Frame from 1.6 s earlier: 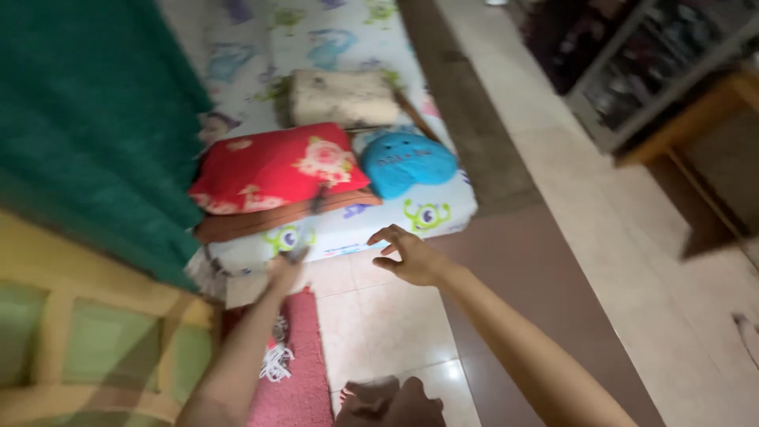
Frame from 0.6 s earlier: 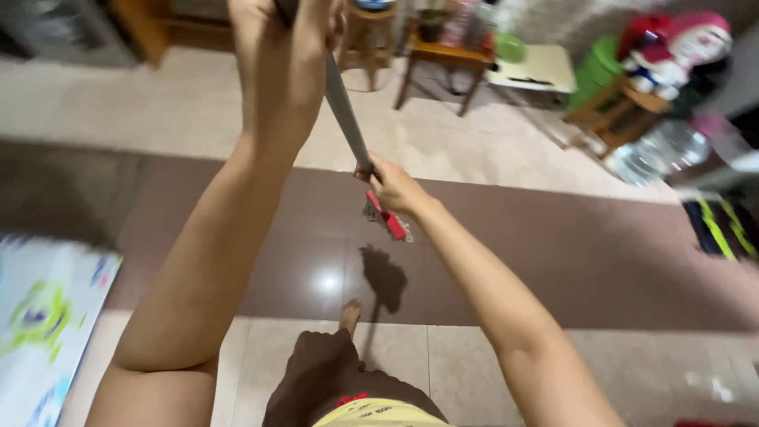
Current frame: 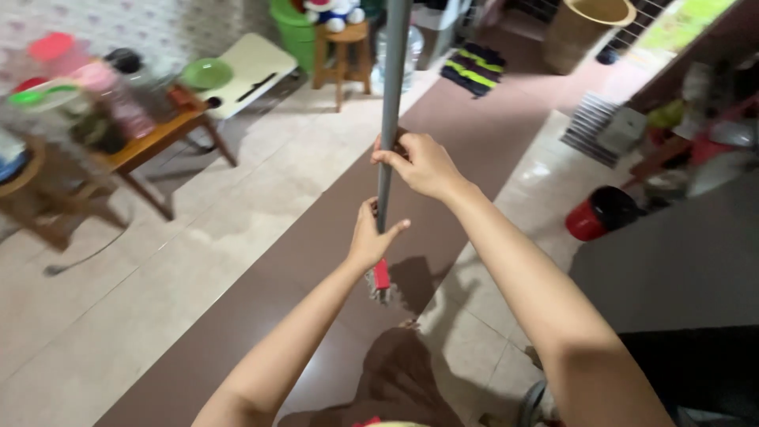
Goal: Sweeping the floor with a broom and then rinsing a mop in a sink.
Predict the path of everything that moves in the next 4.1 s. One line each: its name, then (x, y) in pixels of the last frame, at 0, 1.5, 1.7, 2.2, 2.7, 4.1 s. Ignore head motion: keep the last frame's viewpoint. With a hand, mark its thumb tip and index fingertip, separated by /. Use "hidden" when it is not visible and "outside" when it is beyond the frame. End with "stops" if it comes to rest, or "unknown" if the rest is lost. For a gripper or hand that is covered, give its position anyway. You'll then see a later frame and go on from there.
string mop with grey handle and red head: (384, 190) (625, 11) outside outside outside outside
left hand: (407, 220)/(378, 196) outside outside outside outside outside
right hand: (375, 155)/(378, 154) (644, 87)/(593, 84) (685, 45)/(630, 34) (691, 11)/outside outside outside

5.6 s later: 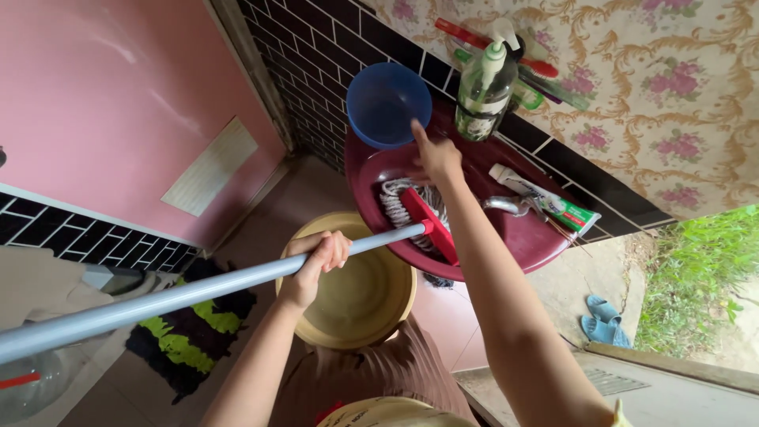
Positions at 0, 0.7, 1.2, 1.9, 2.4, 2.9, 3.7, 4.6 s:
string mop with grey handle and red head: (374, 242) (361, 224) (382, 229) (407, 211) (400, 222) (407, 240) (405, 240) (403, 230)
blue plastic bowl: (389, 106) (472, 278) (398, 284) (376, 298) (478, 342) (544, 278) (536, 229) (421, 119)
left hand: (326, 236)/(321, 265) (327, 213)/(316, 240) (355, 236)/(342, 254) (375, 228)/(354, 243) (380, 210)/(374, 229) (392, 222)/(393, 245) (391, 229)/(393, 246) (392, 231)/(391, 242)
right hand: (413, 127)/(422, 153) (502, 302)/(487, 283) (386, 300)/(418, 282) (389, 319)/(390, 307) (488, 377)/(493, 352) (558, 309)/(573, 294) (504, 248)/(580, 246) (435, 140)/(427, 147)

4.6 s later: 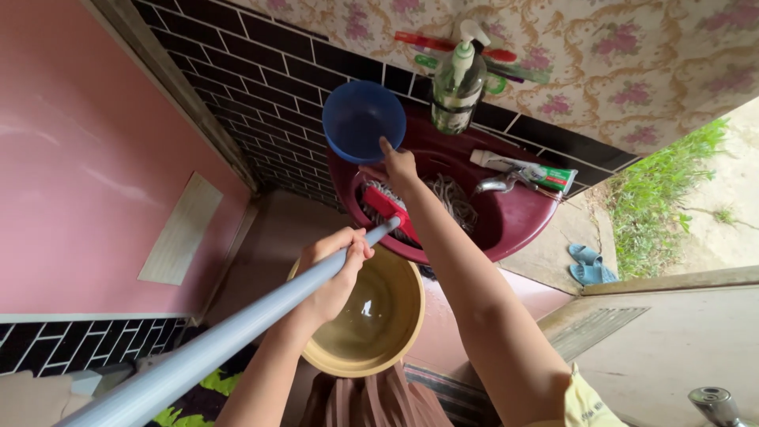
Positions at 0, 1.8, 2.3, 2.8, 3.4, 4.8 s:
string mop with grey handle and red head: (374, 236) (343, 221) (383, 269) (349, 273) (350, 277) (353, 263)
blue plastic bowl: (363, 121) (335, 129) stops
bottle of green cleaning liquid: hidden (491, 304) (615, 353) (544, 259) (534, 244) (478, 321)
left hand: (362, 240)/(365, 252) (279, 215)/(279, 241) (339, 266)/(332, 300) (321, 264)/(318, 301) (325, 263)/(321, 299) (281, 266)/(288, 293)
right hand: (383, 137)/(377, 147) (480, 309)/(496, 295) (585, 322)/(566, 281) (479, 257)/(489, 237) (471, 244)/(493, 222) (474, 332)/(485, 306)

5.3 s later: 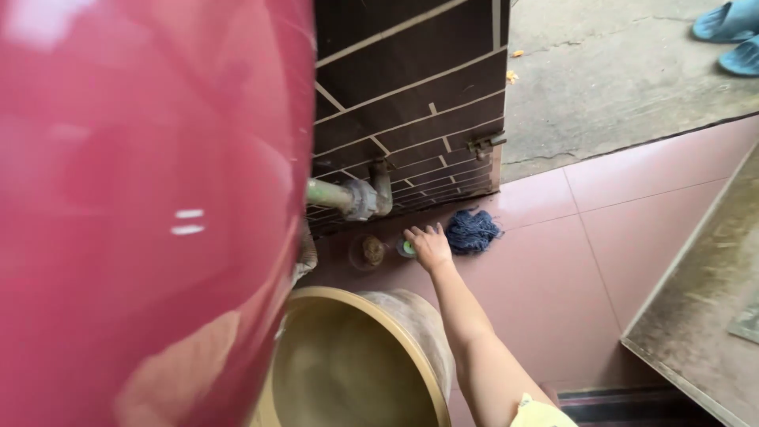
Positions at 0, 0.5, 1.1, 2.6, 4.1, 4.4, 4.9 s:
right hand: (415, 249)/(403, 229) (465, 242)/(502, 216) (164, 348)/(141, 288) (80, 298)/(91, 240) (35, 337)/(80, 299) outside/(1, 313) outside

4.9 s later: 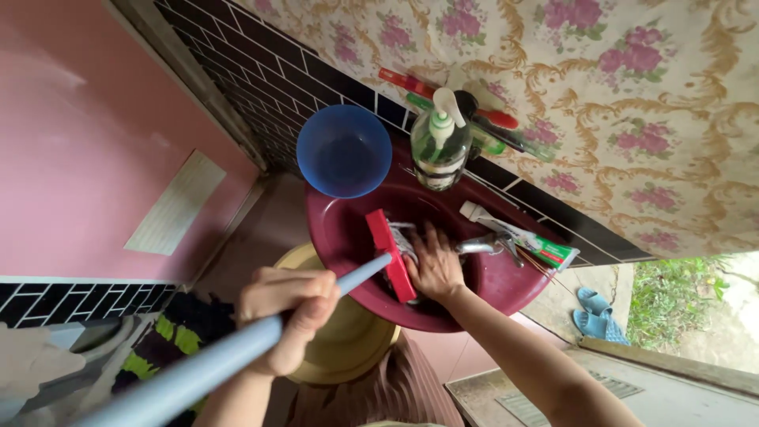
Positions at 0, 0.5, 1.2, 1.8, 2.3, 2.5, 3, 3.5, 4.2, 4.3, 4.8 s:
string mop with grey handle and red head: (358, 276) (345, 268) (340, 271) (341, 288) (324, 286) (332, 284) (328, 281) (318, 268) (311, 263) (314, 279) (294, 260)
blue plastic bowl: (344, 151) (344, 151) (344, 151) (344, 151) (344, 151) (344, 151) (344, 151) (344, 151) (344, 151) (344, 151) (330, 144)
left hand: (322, 302)/(299, 320) (313, 283)/(290, 306) (201, 367)/(217, 363) outside (38, 421)/(124, 389) outside/(167, 386) (206, 365)/(218, 358) (213, 336)/(201, 337) (219, 350)/(191, 334) (221, 357)/(186, 344) (250, 287)/(236, 308)
right hand: (407, 252)/(414, 235) (387, 236)/(394, 223) (396, 262)/(406, 225) (431, 289)/(430, 261) (405, 262)/(399, 232) (420, 255)/(411, 228) (381, 239)/(386, 226) (379, 244)/(380, 218) (379, 240)/(384, 213) (379, 236)/(385, 218) (345, 172)/(354, 177)

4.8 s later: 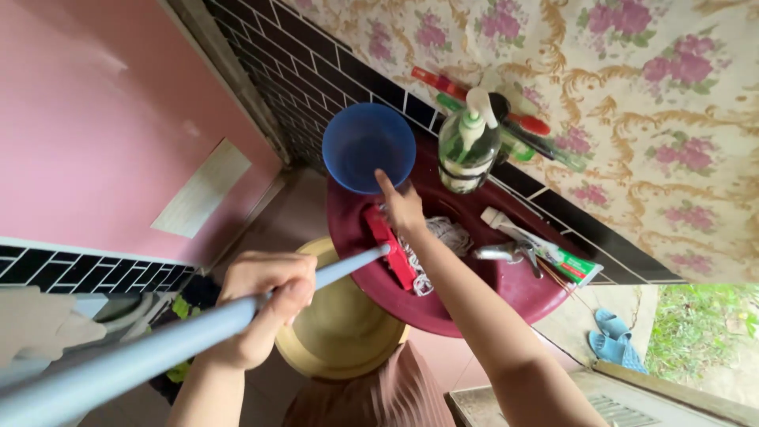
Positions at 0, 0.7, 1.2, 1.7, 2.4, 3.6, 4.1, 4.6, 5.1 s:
string mop with grey handle and red head: (346, 267) (304, 290) (330, 273) (353, 259) (343, 390) (352, 392) (338, 369) (402, 325) (400, 289)
blue plastic bowl: (369, 147) (426, 373) (371, 296) (360, 326) outside outside (398, 282) (424, 175) (485, 175)
left hand: (305, 292)/(284, 311) (251, 275)/(237, 307) unknown
right hand: (382, 177)/(389, 181) (468, 381)/(447, 358) (366, 316)/(391, 293) (375, 345)/(377, 333) outside/(559, 424) (516, 317)/(615, 353) (429, 233)/(486, 201) (430, 173)/(417, 179) (446, 268)/(450, 243)

